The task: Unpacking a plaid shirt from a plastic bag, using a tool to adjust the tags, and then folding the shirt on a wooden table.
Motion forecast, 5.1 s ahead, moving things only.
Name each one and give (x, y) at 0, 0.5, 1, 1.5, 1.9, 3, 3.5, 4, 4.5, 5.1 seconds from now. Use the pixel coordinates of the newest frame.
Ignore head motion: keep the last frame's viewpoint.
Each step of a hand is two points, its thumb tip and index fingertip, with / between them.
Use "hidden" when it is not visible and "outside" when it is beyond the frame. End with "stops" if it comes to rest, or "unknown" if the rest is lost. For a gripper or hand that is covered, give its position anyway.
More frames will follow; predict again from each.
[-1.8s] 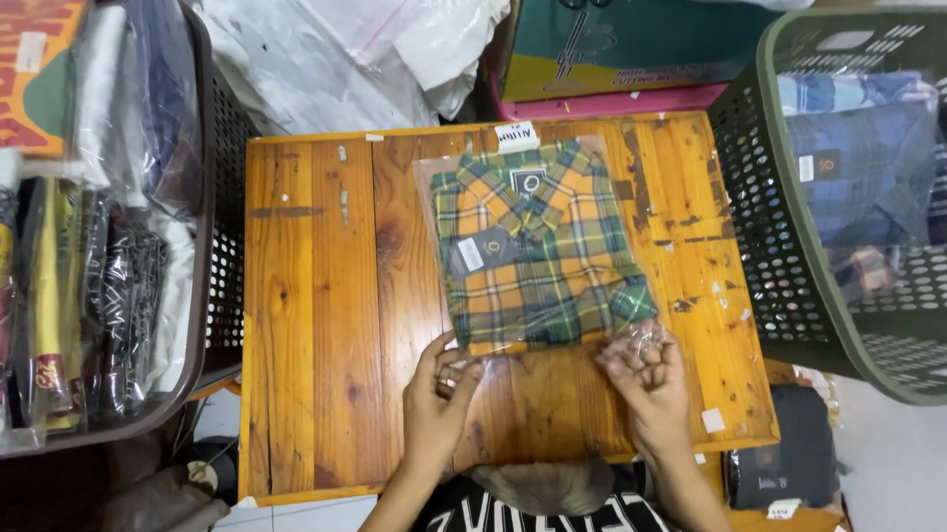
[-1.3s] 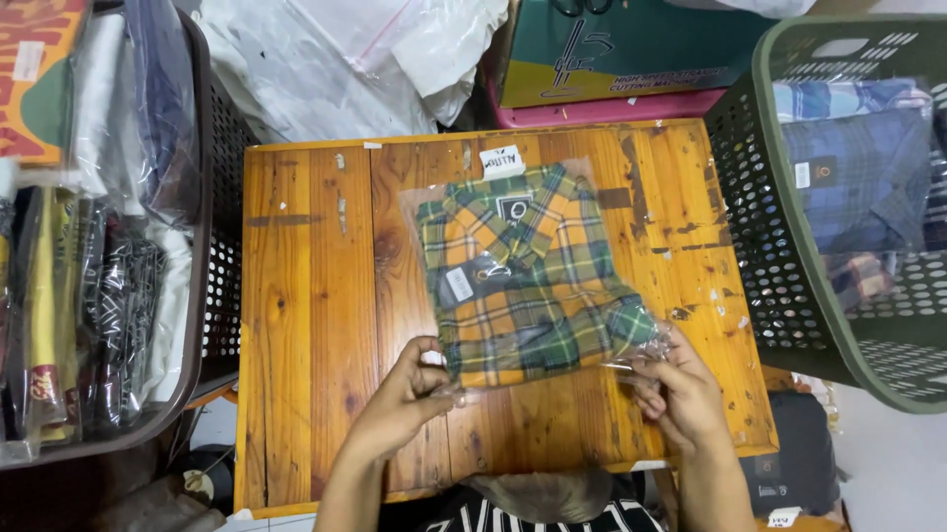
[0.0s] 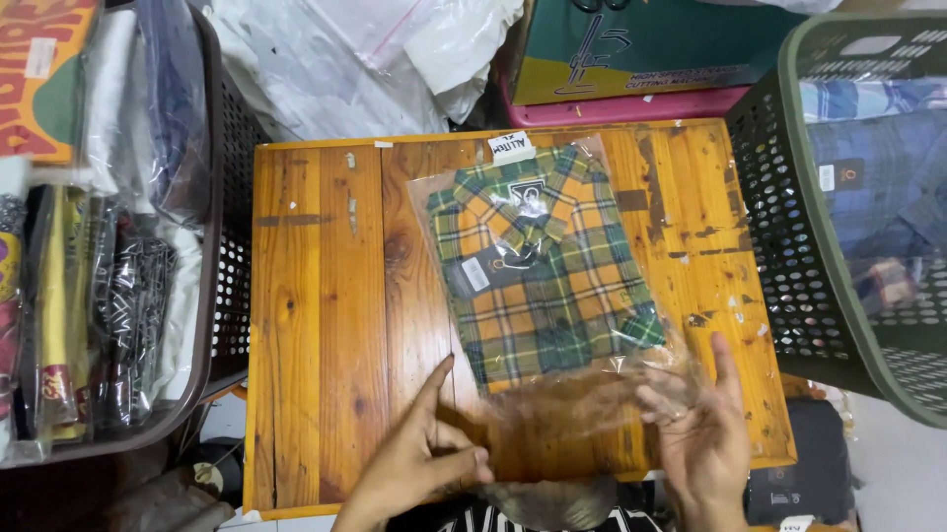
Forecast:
yellow and green plaid shirt: (540, 269) (543, 266) (543, 272) (488, 307) (577, 340) (583, 338) (575, 330) stops
clear plastic bag: (543, 281) (547, 284) (544, 272) (427, 270) (365, 252) (395, 240) stops
left hand: (488, 460)/(445, 359) (463, 243)/(459, 225) (482, 168)/(478, 158) (284, 160)/(286, 164) (233, 209)/(226, 215) (580, 368)/(574, 322) (574, 367)/(570, 320) (577, 361)/(568, 316) (574, 361)/(557, 314) (550, 332)/(559, 313)
right hand: (702, 386)/(714, 335) (616, 415)/(598, 401) (590, 382)/(581, 367) (584, 349)/(593, 369) (702, 350)/(702, 356) (597, 362)/(667, 298) (605, 225)/(612, 204) (606, 218)/(615, 229) (599, 231)/(595, 228) (599, 233)/(595, 223)

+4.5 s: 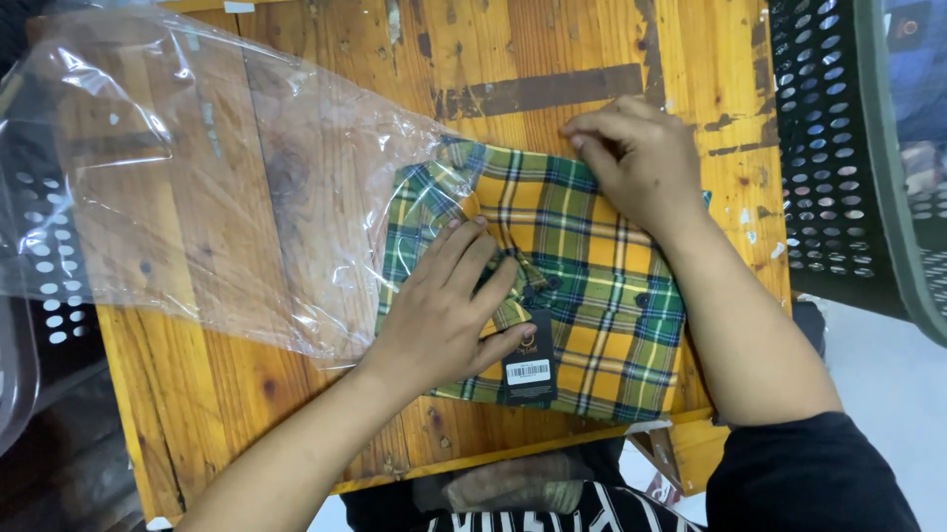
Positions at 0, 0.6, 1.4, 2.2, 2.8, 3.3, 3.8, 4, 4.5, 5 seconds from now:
left hand: (537, 329)/(513, 265) (503, 292)/(514, 266) (453, 249)/(477, 250) (468, 269)/(483, 255) (460, 264)/(482, 259) (461, 269)/(482, 259) (462, 270)/(479, 271) (489, 304)/(478, 270) (500, 281)/(501, 257) (492, 280)/(503, 266)
right hand: (572, 135)/(566, 131) (572, 139)/(567, 123) (571, 139)/(568, 122) (538, 247)/(522, 259) (526, 269)/(510, 264) (553, 230)/(543, 244) (525, 263)/(511, 267) (521, 259)/(513, 266) (529, 247)/(521, 263) (554, 230)/(573, 264)

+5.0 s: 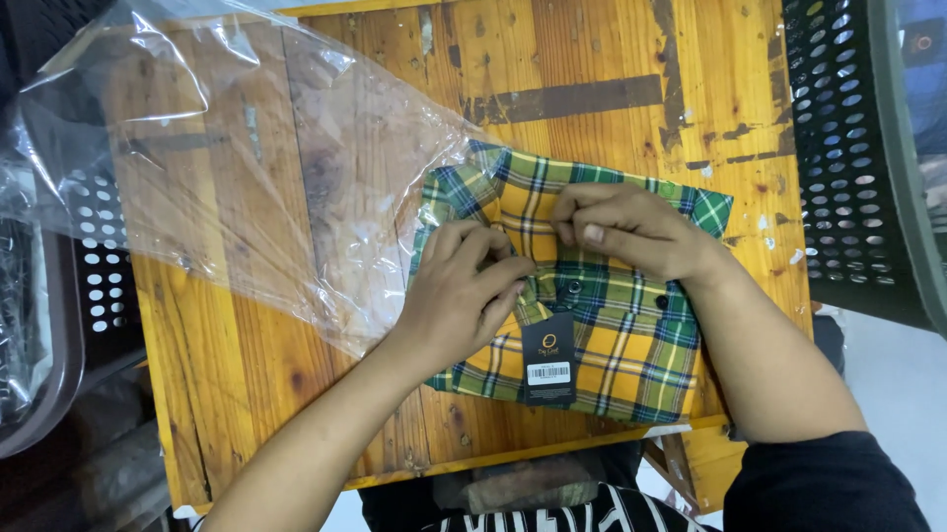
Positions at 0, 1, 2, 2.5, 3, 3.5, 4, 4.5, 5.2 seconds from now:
yellow and green plaid shirt: (562, 285) (560, 292) (559, 287) (560, 289) (565, 290) (564, 290) (564, 290) (563, 299) (569, 308)
left hand: (519, 279)/(529, 267) (486, 253)/(488, 226) (539, 311)/(534, 248) (528, 332)/(541, 323) (561, 356)/(553, 342) (568, 368)/(568, 346) (566, 362)/(567, 354) (528, 237)/(540, 231) (534, 221)/(524, 243)
right hand: (581, 231)/(598, 265) (535, 272)/(537, 251) (533, 262)/(554, 163) (571, 184)/(559, 199) (571, 195)/(557, 189) (572, 194)/(560, 189) (541, 218)/(535, 204) (575, 189)/(558, 187) (570, 197)/(557, 207)

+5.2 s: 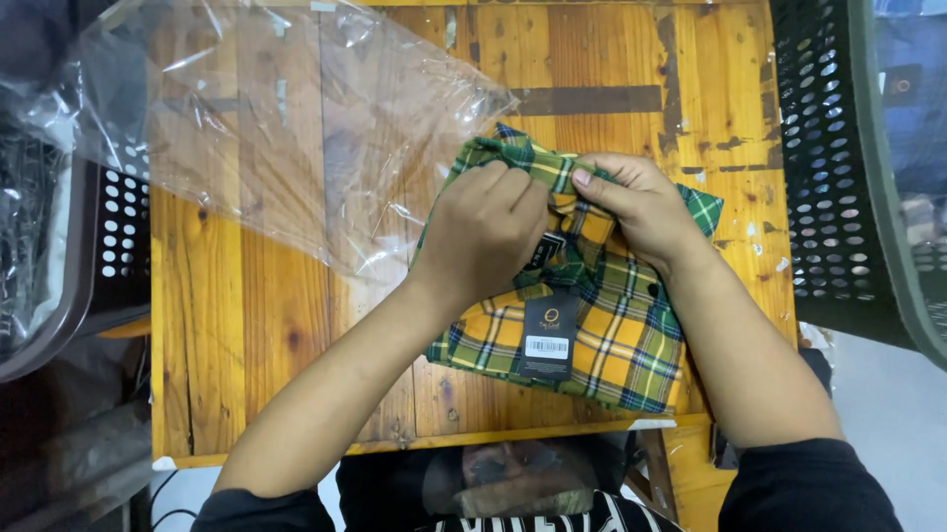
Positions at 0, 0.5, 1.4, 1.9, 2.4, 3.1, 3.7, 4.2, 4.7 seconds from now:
yellow and green plaid shirt: (565, 278) (556, 280) (567, 276) (567, 204) (566, 214) (553, 268) stops
small black thread snips: hidden hidden hidden hidden hidden (562, 151) (557, 159) (557, 159) (617, 138)
left hand: (539, 186)/(528, 208) (477, 221)/(478, 214) (530, 172)/(548, 158) (516, 156)/(547, 138) (513, 160)/(542, 145) (544, 183)/(538, 149) (536, 172)/(535, 150) stops
right hand: (573, 177)/(560, 186) (571, 173)/(559, 172) (642, 49)/(645, 40) outside unknown

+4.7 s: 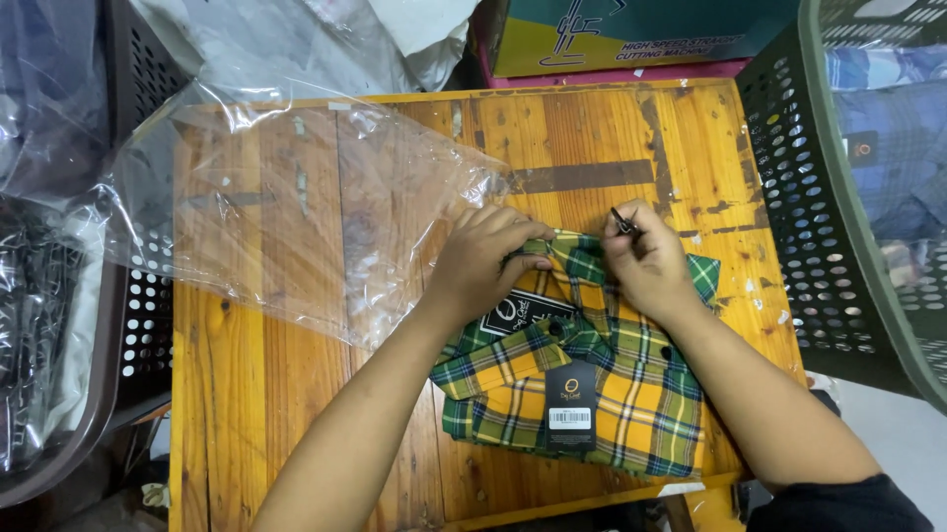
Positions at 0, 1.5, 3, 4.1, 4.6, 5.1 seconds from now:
small black thread snips: (623, 225) (608, 254) (606, 256) (544, 377) (599, 312) (563, 383)
left hand: (551, 258)/(550, 234) (496, 219)/(505, 212) (536, 427)/(551, 416) (524, 423)/(534, 408) stops
right hand: (617, 233)/(606, 233) (571, 269)/(599, 267) (565, 275)/(594, 264) (514, 347)/(529, 346) (551, 312)/(582, 328) (522, 365)/(552, 366)

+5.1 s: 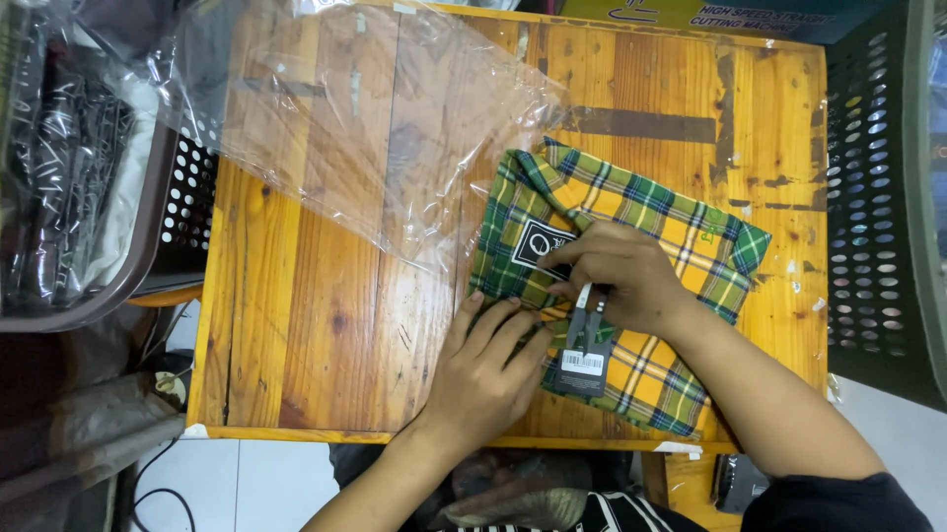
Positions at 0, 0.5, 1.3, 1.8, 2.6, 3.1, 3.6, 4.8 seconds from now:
small black thread snips: (586, 313) (607, 295) (612, 285) (591, 257) (576, 264) stops
left hand: (539, 345)/(547, 333) (540, 344)/(546, 333) (551, 283)/(552, 271) (534, 270)/(540, 268) (542, 279)/(545, 268) (539, 271)/(543, 268) (535, 266)/(543, 263) (546, 272)/(544, 270)
right hand: (547, 289)/(577, 295) (566, 274)/(598, 286) (562, 270)/(590, 289) (591, 254)/(591, 244) (584, 256)/(588, 240) (584, 261)/(585, 240) (586, 258)/(587, 241) (585, 251)/(585, 238)

